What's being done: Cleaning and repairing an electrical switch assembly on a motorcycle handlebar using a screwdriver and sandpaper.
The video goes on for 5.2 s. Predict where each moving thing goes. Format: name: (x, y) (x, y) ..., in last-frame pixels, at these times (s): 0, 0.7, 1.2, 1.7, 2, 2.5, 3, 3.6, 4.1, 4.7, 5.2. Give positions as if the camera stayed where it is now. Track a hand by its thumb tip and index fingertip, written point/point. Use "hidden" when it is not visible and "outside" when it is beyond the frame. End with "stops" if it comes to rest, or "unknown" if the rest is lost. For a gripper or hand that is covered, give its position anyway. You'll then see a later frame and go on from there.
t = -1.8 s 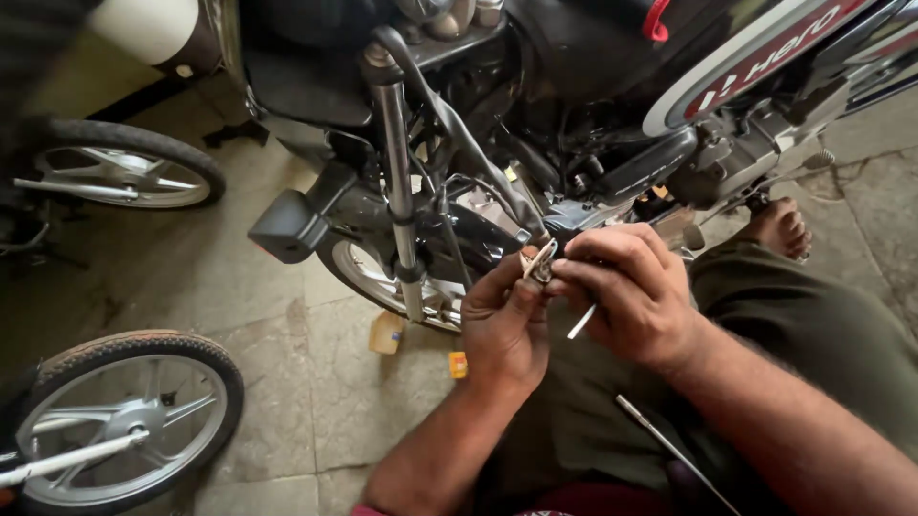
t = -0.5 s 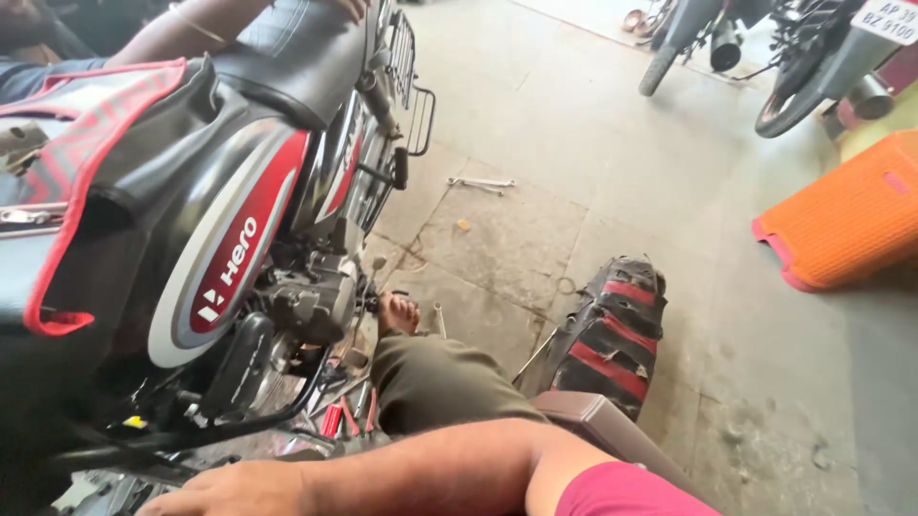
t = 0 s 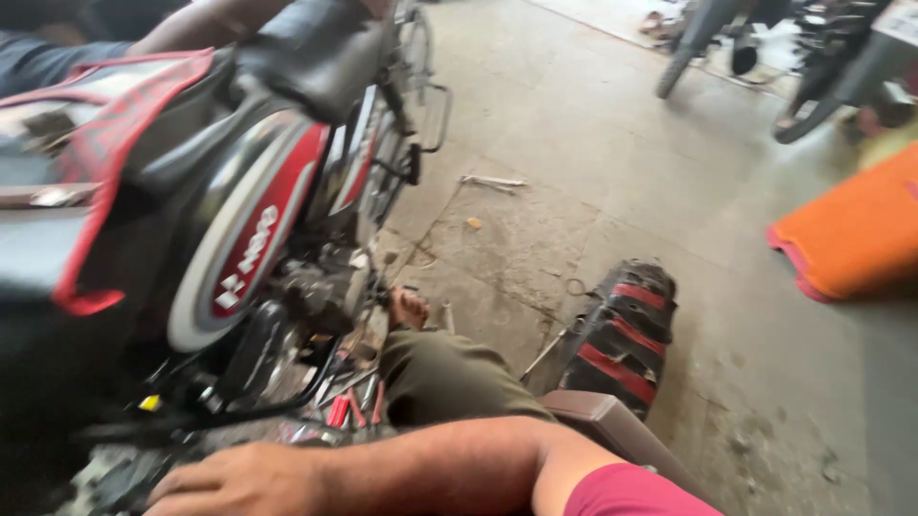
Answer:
small flat screwdriver with green handle: hidden outside outside (232, 504) (231, 490) (236, 467) (233, 450) (233, 449) (233, 445) (237, 437) (239, 437)
switch contact plate on sleeved wires: hidden hidden outside outside outside outside (182, 506) (177, 502) (184, 509) (189, 504) (191, 503)
right hand: outside/(151, 511) outside outside outside outside (195, 509)/(176, 497) (203, 484)/(183, 475) (201, 479)/(183, 475) (202, 483)/(186, 484) (211, 477)/(196, 478) (214, 479)/(198, 480)

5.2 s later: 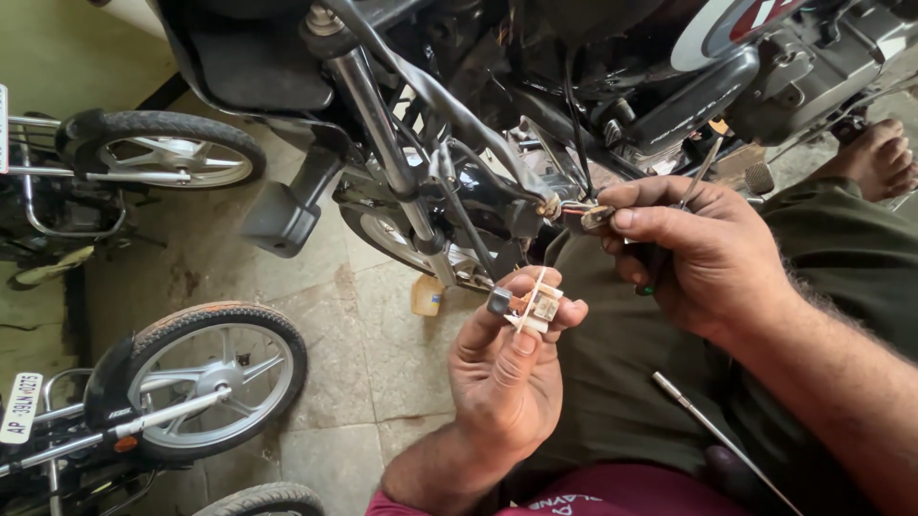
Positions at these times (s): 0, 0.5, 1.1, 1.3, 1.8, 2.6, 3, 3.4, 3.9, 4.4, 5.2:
white plastic switch with black button: (536, 305) (537, 304) (540, 303) (543, 302) (542, 301) (556, 298) (561, 292) (566, 285) (568, 286) (553, 284) (560, 309)
small flat screwdriver with green handle: (686, 198) (689, 199) (686, 202) (685, 202) (680, 206) (683, 204) (682, 200) (674, 204) (665, 206) (681, 194) (713, 279)
switch contact plate on sleeved wires: (597, 216) (600, 214) (598, 212) (597, 212) (594, 214) (598, 209) (599, 203) (592, 192) (587, 191) (599, 201) (563, 206)
left hand: (527, 335)/(521, 288) (529, 334)/(525, 293) (531, 332)/(528, 287) (536, 334)/(529, 284) (552, 326)/(541, 275) (560, 302)/(568, 271) (567, 311)/(575, 268) (556, 304)/(577, 264) (578, 322)/(575, 255) (567, 315)/(560, 258) (560, 349)/(559, 278)
right hand: (631, 215)/(616, 201) (634, 214)/(619, 201) (633, 211)/(620, 196) (631, 212)/(622, 196) (628, 212)/(619, 197) (632, 206)/(619, 191) (633, 201)/(622, 185) (620, 200)/(608, 185) (613, 199)/(606, 185) (629, 200)/(618, 184) (631, 258)/(623, 226)

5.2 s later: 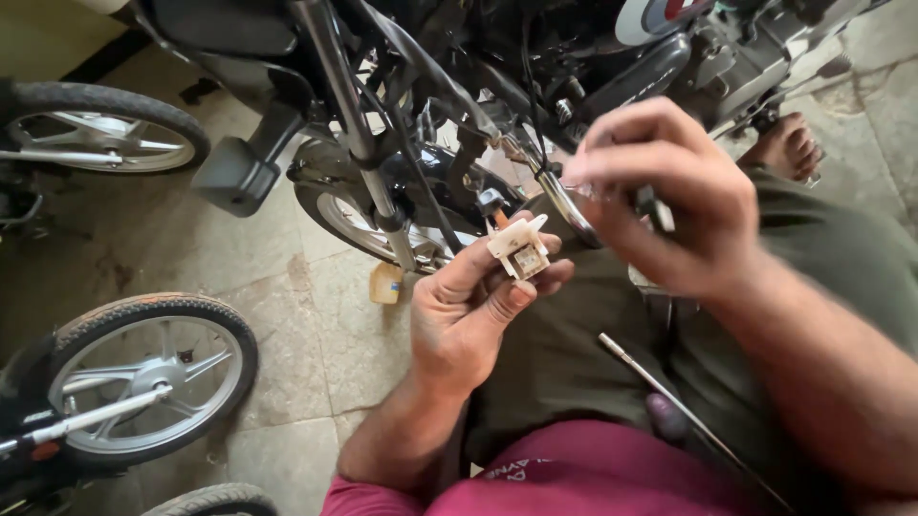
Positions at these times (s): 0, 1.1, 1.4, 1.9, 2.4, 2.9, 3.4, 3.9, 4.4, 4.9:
white plastic switch with black button: (521, 249) (528, 287) (532, 282) (532, 283) (524, 276) (520, 260) (534, 236) (817, 76) outside outside
small flat screwdriver with green handle: (653, 205) (598, 333) (602, 315) (599, 314) (579, 339) (550, 344) (563, 329) (843, 210) outside outside
left hand: (521, 285)/(520, 222) (539, 326)/(533, 268) (541, 324)/(532, 259) (536, 327)/(528, 261) (528, 317)/(519, 258) (527, 299)/(525, 246) (536, 279)/(543, 224) (560, 278)/(562, 223) (576, 264)/(582, 235) (580, 280)/(583, 238)
right hand: (583, 194)/(576, 159) (567, 338)/(541, 300) (576, 333)/(559, 292) (576, 336)/(566, 297) (575, 334)/(547, 300) (562, 308)/(537, 272) (568, 296)/(541, 256) (795, 131)/(818, 116) outside outside

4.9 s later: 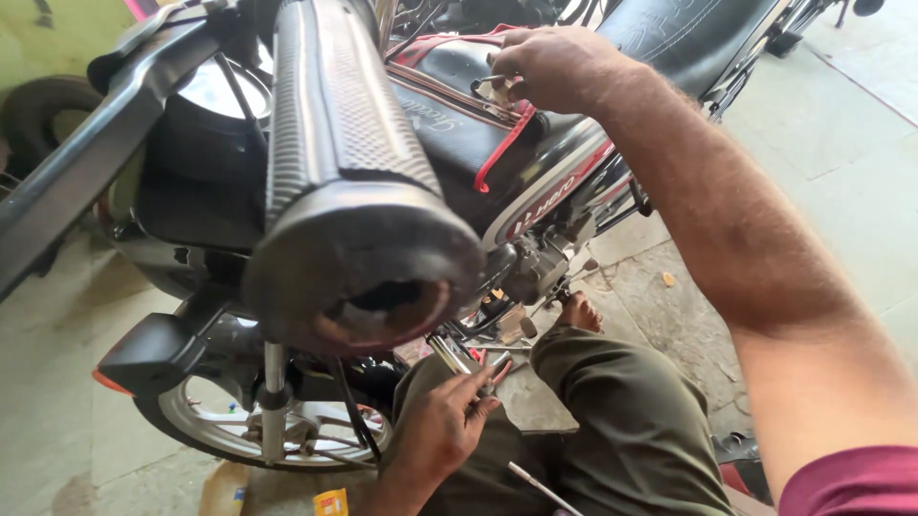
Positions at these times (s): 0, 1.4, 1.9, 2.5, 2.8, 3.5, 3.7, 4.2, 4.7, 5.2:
white plastic switch with black button: (502, 89) (493, 94) (491, 92) hidden hidden hidden (516, 370) (588, 508) outside outside
small flat screwdriver with green handle: (511, 82) (502, 85) (512, 81) hidden hidden hidden (572, 430) outside outside outside
left hand: (497, 402)/(492, 367) (496, 404)/(490, 363) (495, 402)/(490, 367) (500, 407)/(492, 367) (502, 408)/(493, 367) (495, 404)/(489, 365) (498, 421)/(494, 371) outside/(591, 475) outside/(610, 498) outside
right hand: (516, 93)/(500, 84) (516, 110)/(484, 87) (518, 99)/(480, 75) (491, 88)/(462, 59) (490, 88)/(466, 61) (530, 185)/(519, 160) (536, 386)/(531, 369) outside outside outside

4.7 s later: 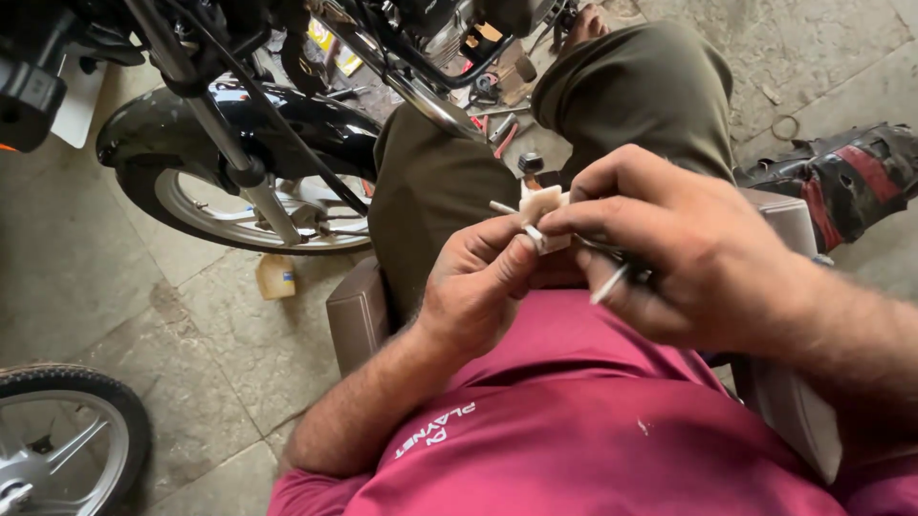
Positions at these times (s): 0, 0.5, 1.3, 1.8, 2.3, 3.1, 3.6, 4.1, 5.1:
white plastic switch with black button: (541, 215) (542, 222) (545, 219) (536, 216) (595, 246) (551, 206) (559, 188) (560, 178) (539, 189)
small flat screwdriver with green handle: (618, 277) (611, 238) (616, 236) (592, 270) (678, 267) (641, 252) (662, 210) (654, 195) (628, 247)
left hand: (518, 242)/(559, 206) (533, 242)/(572, 230) (534, 242)/(569, 231) (526, 243)/(560, 213) (619, 300)/(593, 235) (535, 239)/(570, 209) (541, 224)/(583, 208) (535, 214)/(579, 215) (514, 214)/(565, 206)
right hand: (580, 263)/(554, 218) (574, 258)/(566, 226) (575, 262)/(573, 229) (579, 274)/(554, 225) (575, 281)/(600, 225) (581, 245)/(566, 204) (592, 224)/(584, 191) (596, 221)/(591, 177) (584, 248)/(562, 200)

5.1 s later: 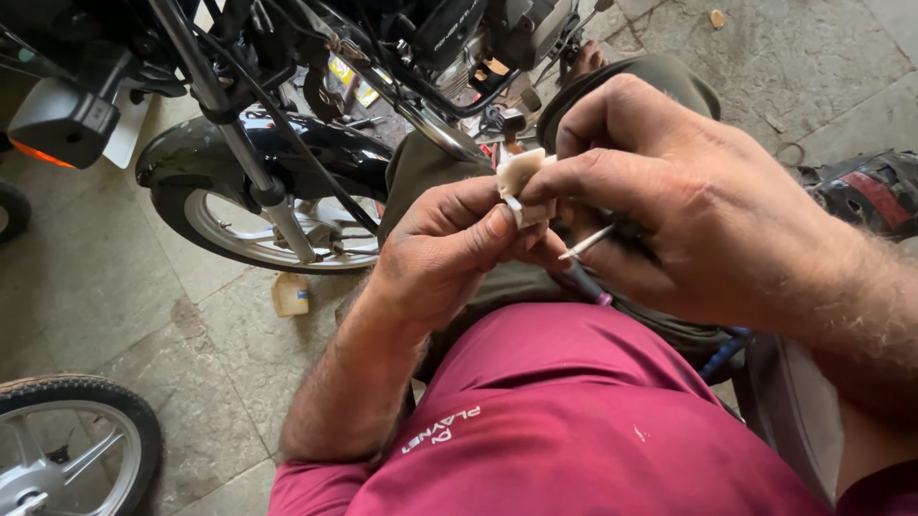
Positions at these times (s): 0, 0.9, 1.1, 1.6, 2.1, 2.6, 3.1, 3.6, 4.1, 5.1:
white plastic switch with black button: (522, 185) (537, 157) (551, 143) (555, 147) (586, 169) (585, 161) (583, 159) (573, 169) (561, 141) outside
small flat screwdriver with green handle: (602, 234) (590, 203) (611, 194) (609, 198) (648, 227) (656, 201) (659, 193) (659, 210) (620, 220) outside
left hand: (500, 209)/(549, 204) (527, 191)/(564, 170) (523, 175)/(562, 150) (534, 172)/(570, 154) (565, 194)/(602, 191) (563, 190)/(612, 189) (563, 187)/(604, 192) (551, 188)/(605, 182) (544, 169)/(591, 134) (462, 147)/(451, 131)
right hand: (563, 236)/(541, 192) (581, 205)/(581, 160) (592, 200)/(595, 160) (596, 200)/(597, 148) (600, 222)/(599, 173) (603, 205)/(604, 171) (604, 196)/(602, 169) (606, 214)/(585, 175) (572, 189)/(568, 140) outside

